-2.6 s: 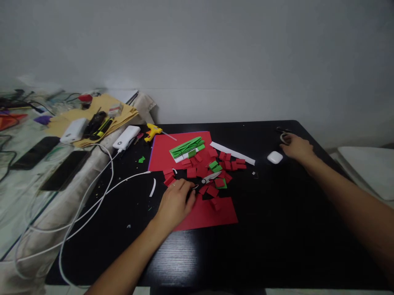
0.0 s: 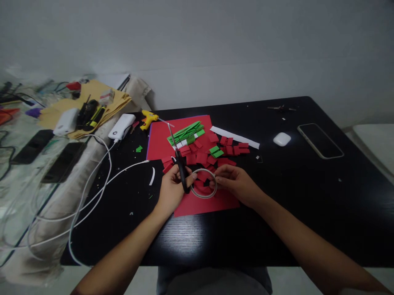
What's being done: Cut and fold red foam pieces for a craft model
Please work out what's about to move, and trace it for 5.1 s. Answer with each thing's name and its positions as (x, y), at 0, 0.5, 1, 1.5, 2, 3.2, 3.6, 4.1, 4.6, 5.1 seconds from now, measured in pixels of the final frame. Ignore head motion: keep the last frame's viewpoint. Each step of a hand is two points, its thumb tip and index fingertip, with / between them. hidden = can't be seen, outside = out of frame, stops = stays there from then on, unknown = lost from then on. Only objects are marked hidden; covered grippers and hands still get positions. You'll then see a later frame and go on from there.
black-handled scissors: (179, 159) (180, 161) (190, 163) (194, 163) (199, 168) (199, 171) (191, 160) (183, 152) (180, 148) (185, 160)
thin roll of white tape: (204, 184) (205, 187) (208, 188) (223, 168) (227, 166) (228, 166) (233, 159) (244, 159) (247, 161) (247, 161)
small snippet of white tape: hidden hidden hidden hidden hidden hidden hidden (237, 150) (233, 160) (219, 165)
left hand: (199, 175)/(191, 174) (202, 180)/(194, 176) (206, 182)/(198, 182) (194, 182)/(186, 180) (189, 181)/(184, 181) (183, 181)/(182, 182) (182, 173)/(179, 171) (173, 165)/(170, 161) (169, 161)/(166, 156) (174, 168)/(172, 162)
right hand: (214, 180)/(216, 176) (213, 210)/(205, 168) (207, 208)/(209, 172) (220, 180)/(222, 155) (226, 175)/(225, 151) (227, 176)/(221, 155) (231, 168)/(231, 146) (235, 161)/(236, 148) (225, 165)/(228, 158) (222, 181)/(214, 163)

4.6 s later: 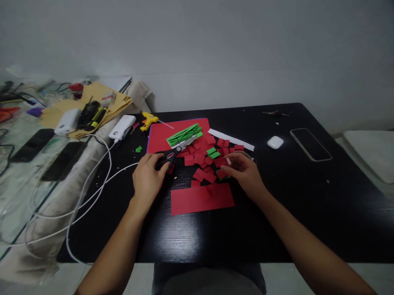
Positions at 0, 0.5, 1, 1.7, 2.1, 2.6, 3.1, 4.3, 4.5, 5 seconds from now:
black-handled scissors: (178, 149) (183, 160) stops
small snippet of white tape: (228, 161) (215, 165) (200, 174) (198, 176) (195, 167) (198, 165) (192, 162) (198, 167) (197, 167) (194, 166)
small folded red foam piece: (199, 175) (199, 175) (199, 175) (199, 175) (199, 175) (200, 176) (203, 178) (206, 181) stops
left hand: (167, 161)/(164, 156) (172, 168)/(170, 162) (200, 178)/(199, 179) (199, 179)/(197, 183) (196, 180)/(195, 174) (196, 180)/(200, 169) (199, 176)/(194, 167) (205, 186)/(199, 173) (206, 186)/(198, 173) (203, 183)/(195, 171)
right hand: (221, 166)/(224, 159) (217, 181)/(210, 163) (210, 201)/(198, 169) (209, 201)/(197, 172) (212, 178)/(208, 171) (212, 178)/(208, 175) (207, 184)/(206, 167) (205, 183)/(208, 182) stops

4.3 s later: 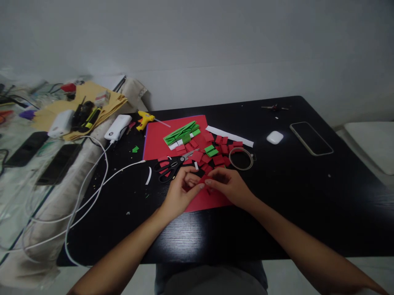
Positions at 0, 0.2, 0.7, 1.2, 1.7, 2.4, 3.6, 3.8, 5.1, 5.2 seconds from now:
small snippet of white tape: (196, 166) (195, 166) (192, 165) (193, 165) (203, 178) (203, 179) (197, 175) (195, 175) (191, 168) (196, 173)
left hand: (204, 185)/(197, 172) (204, 185)/(196, 171) (202, 182)/(193, 170) (201, 182)/(193, 170) (201, 181)/(202, 186) (202, 183)/(202, 187) (203, 187)/(196, 182) (202, 185)/(194, 180) (199, 179)/(191, 174) (197, 178)/(196, 178)

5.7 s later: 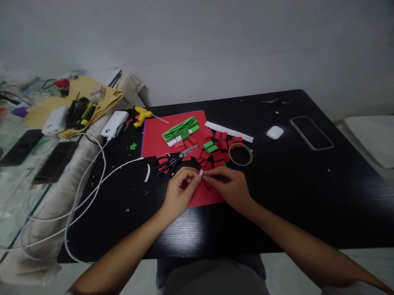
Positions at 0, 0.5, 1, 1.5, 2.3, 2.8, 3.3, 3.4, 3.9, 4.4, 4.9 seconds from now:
left hand: (199, 176)/(201, 181) (200, 175)/(201, 179) (200, 176)/(201, 180) (200, 176)/(199, 182) (201, 175)/(198, 187) (201, 177)/(199, 182) (200, 178)/(200, 180) (201, 178)/(201, 179) (200, 182)/(199, 179) (199, 185)/(200, 184) (199, 186)/(203, 182)
right hand: (205, 178)/(204, 174) (205, 178)/(203, 176) (204, 178)/(202, 178) (206, 180)/(201, 181) (207, 181)/(202, 182) (202, 179)/(208, 172) (202, 177)/(203, 179) (201, 178)/(203, 180) (205, 180)/(205, 180) (207, 183)/(204, 184) (207, 183)/(205, 184)

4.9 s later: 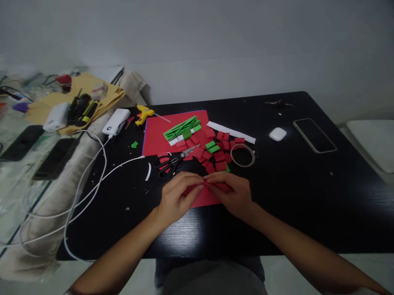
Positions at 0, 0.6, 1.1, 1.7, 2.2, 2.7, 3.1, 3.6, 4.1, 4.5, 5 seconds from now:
left hand: (201, 186)/(205, 183) (201, 187)/(204, 183) (201, 187)/(204, 182) (203, 187)/(206, 180) (201, 178)/(200, 181) stops
right hand: (208, 183)/(207, 184) (206, 186)/(207, 185) (206, 186)/(207, 186) (207, 186)/(207, 186) (205, 183)/(208, 177) (206, 179)/(208, 172) (203, 180)/(205, 180) (206, 175)/(208, 178) stops

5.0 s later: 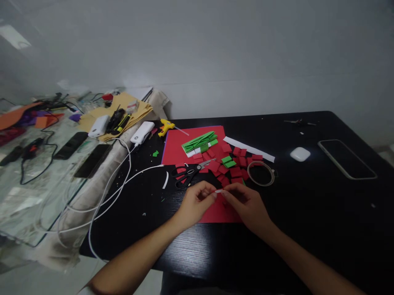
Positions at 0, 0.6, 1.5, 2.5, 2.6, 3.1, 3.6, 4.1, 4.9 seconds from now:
left hand: (220, 194)/(216, 195) (219, 194)/(218, 195) (219, 193)/(220, 192) (218, 196)/(221, 198) (218, 196)/(221, 198) (217, 198)/(219, 203) stops
right hand: (221, 192)/(222, 195) (223, 189)/(227, 187) (223, 191)/(221, 188) (223, 195)/(216, 192) (224, 195)/(216, 192) (224, 194)/(216, 195) stops

